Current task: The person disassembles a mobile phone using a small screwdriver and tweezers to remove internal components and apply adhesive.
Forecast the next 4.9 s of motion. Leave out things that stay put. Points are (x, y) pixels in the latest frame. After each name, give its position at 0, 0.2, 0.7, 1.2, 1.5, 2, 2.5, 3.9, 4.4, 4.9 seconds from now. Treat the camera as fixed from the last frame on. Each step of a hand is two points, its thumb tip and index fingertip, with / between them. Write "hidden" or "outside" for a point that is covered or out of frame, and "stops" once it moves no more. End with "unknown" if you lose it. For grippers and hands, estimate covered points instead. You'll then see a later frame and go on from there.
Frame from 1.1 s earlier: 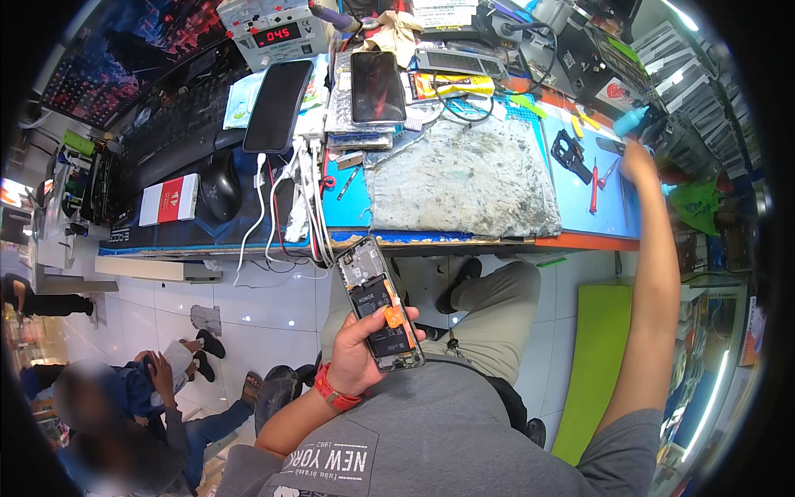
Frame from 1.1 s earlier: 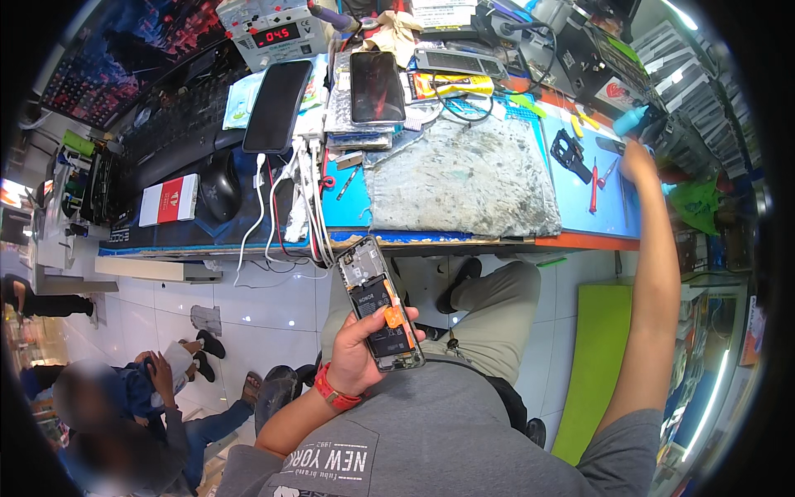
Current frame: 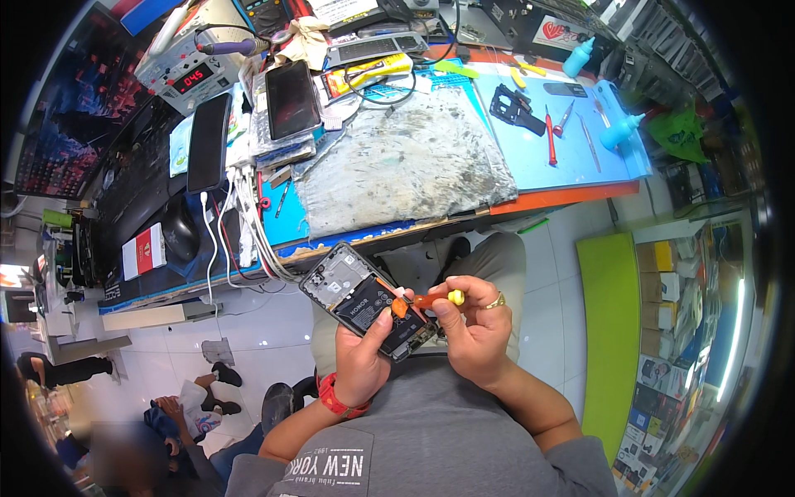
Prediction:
orange screwdriver with yellow cap: (436, 298) (436, 300) (425, 302) (430, 310) (436, 308) (436, 318) stops
left hand: (387, 314)/(393, 288) (392, 316)/(395, 291) (392, 316)/(394, 291) (389, 318)/(393, 296) (389, 318)/(394, 297) (384, 318)/(390, 297) (386, 319)/(393, 298) (389, 320)/(396, 303) (387, 324)/(398, 308) (390, 330)/(405, 314)
right hand: (437, 304)/(448, 281) (433, 305)/(447, 283) (417, 313)/(432, 299) (425, 312)/(432, 306) (436, 308)/(438, 301) (433, 326)/(443, 308) (428, 324)/(441, 304) (433, 316)/(432, 312) (439, 317)/(437, 310) (446, 306)/(438, 307)

